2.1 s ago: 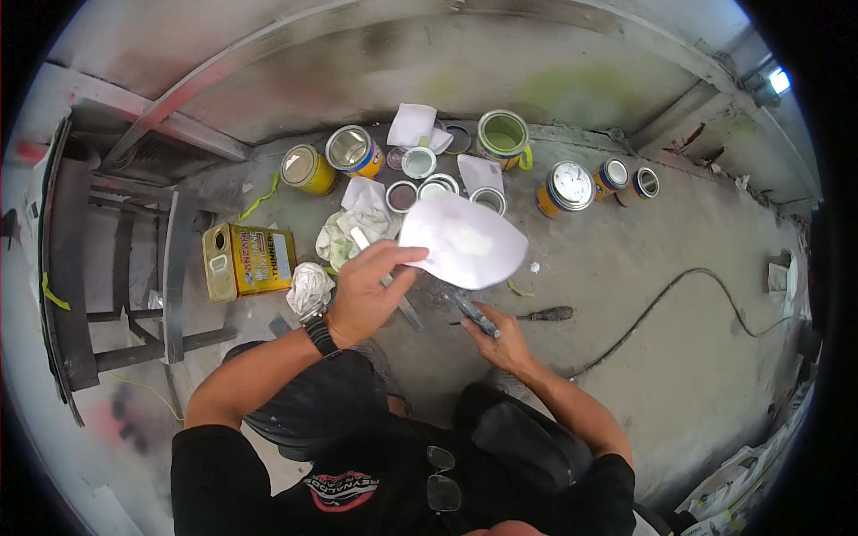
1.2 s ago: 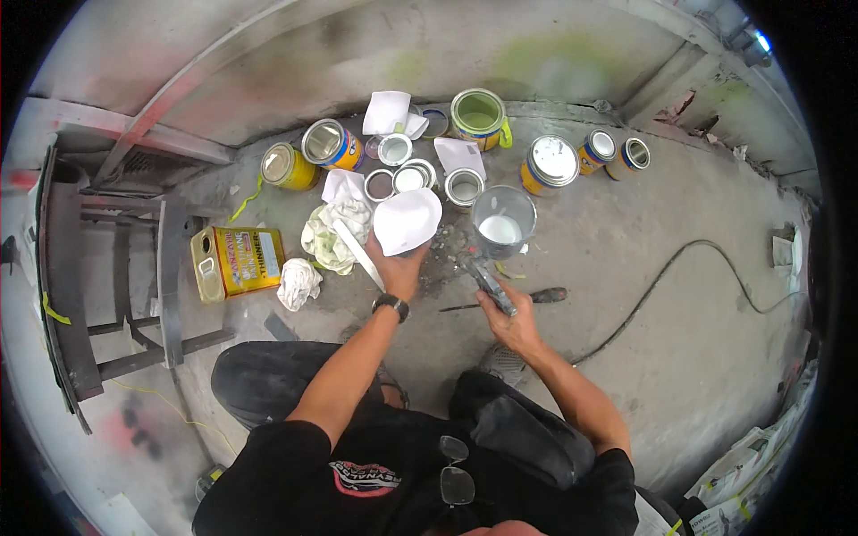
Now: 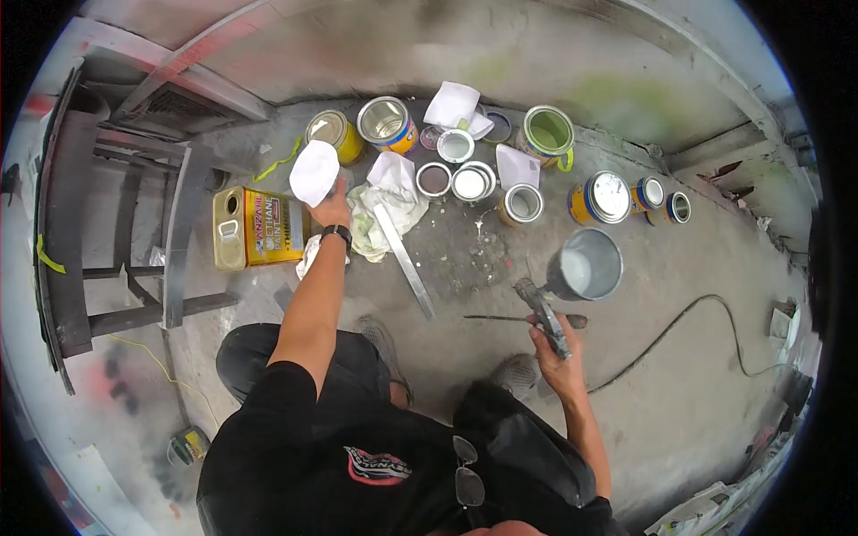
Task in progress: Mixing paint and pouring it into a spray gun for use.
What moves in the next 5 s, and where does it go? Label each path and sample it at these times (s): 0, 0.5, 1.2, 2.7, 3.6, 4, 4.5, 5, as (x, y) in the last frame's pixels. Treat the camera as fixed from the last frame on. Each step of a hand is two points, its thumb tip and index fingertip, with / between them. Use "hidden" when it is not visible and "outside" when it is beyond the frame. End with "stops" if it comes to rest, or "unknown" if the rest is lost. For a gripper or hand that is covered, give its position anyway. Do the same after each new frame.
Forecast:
gray paint spray gun: (550, 295) (509, 287) (562, 254) (537, 259) (545, 280) (602, 304) (594, 317) (575, 317)
round white spray gun cup lid: (609, 196) (609, 196) (609, 196) (609, 196) (609, 196) (609, 196) (618, 202) (683, 270)
left hand: (345, 177)/(316, 174) (399, 245)/(392, 239) (530, 348)/(531, 348) (527, 354)/(523, 355) (381, 173)/(371, 154) (515, 177)/(509, 157) (602, 216)/(614, 189) (626, 269)/(669, 226)
right hand: (535, 329)/(539, 317) (490, 322)/(499, 300) (564, 301)/(517, 289) (537, 297)/(511, 294) (521, 325)/(519, 310) (581, 338)/(575, 325) (568, 348)/(576, 337) (552, 342)/(573, 323)

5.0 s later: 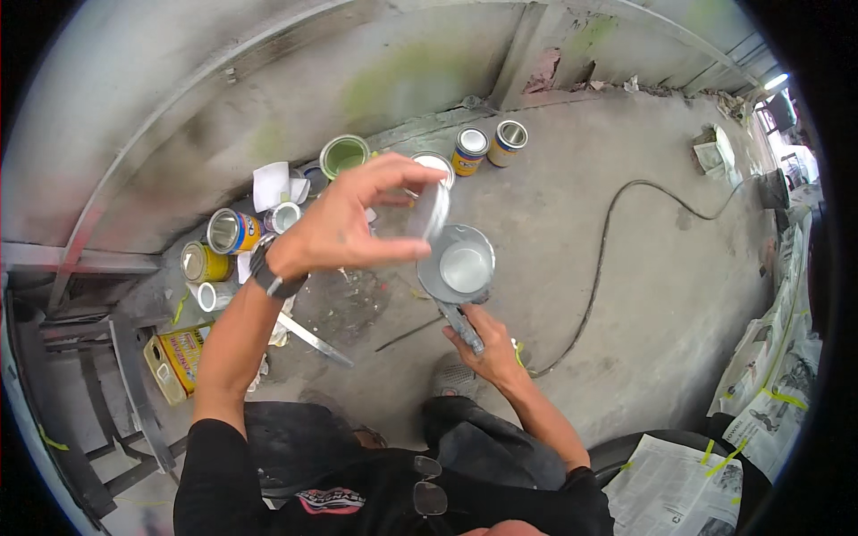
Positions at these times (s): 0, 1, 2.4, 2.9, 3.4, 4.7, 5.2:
gray paint spray gun: (456, 300) (358, 245) (302, 161) (315, 155) (347, 152) (306, 197) (323, 161)
round white spray gun cup lid: (433, 214) (94, 251) hidden hidden (113, 145) (115, 152) (96, 149)
left hand: (424, 243)/(446, 174) (338, 219)/(321, 130) (398, 308)/(406, 296) (398, 304)/(408, 288) (368, 294)/(373, 272) (284, 268)/(278, 238) (399, 320)/(409, 306)
right hand: (447, 334)/(457, 306) (362, 298)/(371, 280) (281, 187)/(305, 221) (293, 186)/(317, 216) (316, 196)/(336, 207) (300, 277)/(308, 250) (315, 188)/(325, 219)

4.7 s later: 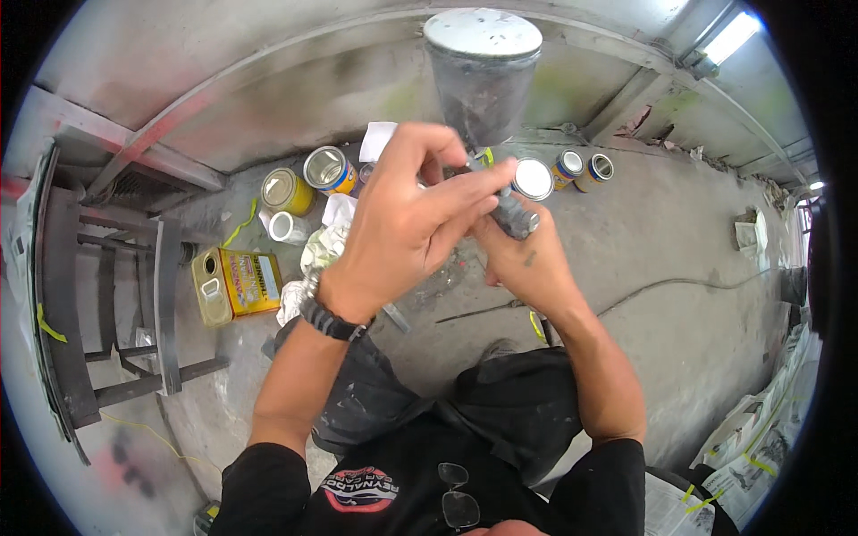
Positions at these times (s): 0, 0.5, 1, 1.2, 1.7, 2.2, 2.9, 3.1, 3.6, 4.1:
gray paint spray gun: (485, 154) (524, 133) (513, 142) (507, 142) (505, 147) (517, 147) (531, 149) (540, 150) (511, 188) (679, 209)
round white spray gun cup lid: (483, 32) (574, 33) (577, 37) (568, 34) hidden hidden (596, 43) (590, 45) (530, 138) (692, 133)
left hand: (473, 201)/(494, 173) (514, 282)/(521, 273) (512, 282)/(517, 278) (513, 285)/(517, 281) (508, 282)/(518, 270) (510, 280)/(517, 264) (506, 279)/(513, 263) (492, 287)/(500, 267) (425, 356)/(427, 326) (367, 430)/(359, 387)
right hand: (464, 217)/(463, 198) (529, 149)/(492, 177) (515, 155)/(483, 188) (510, 159)/(481, 192) (495, 178)/(482, 198) (506, 172)/(492, 190) (514, 183)/(503, 202) (514, 191)/(512, 203) (500, 230)/(509, 225) (660, 277)/(636, 272)

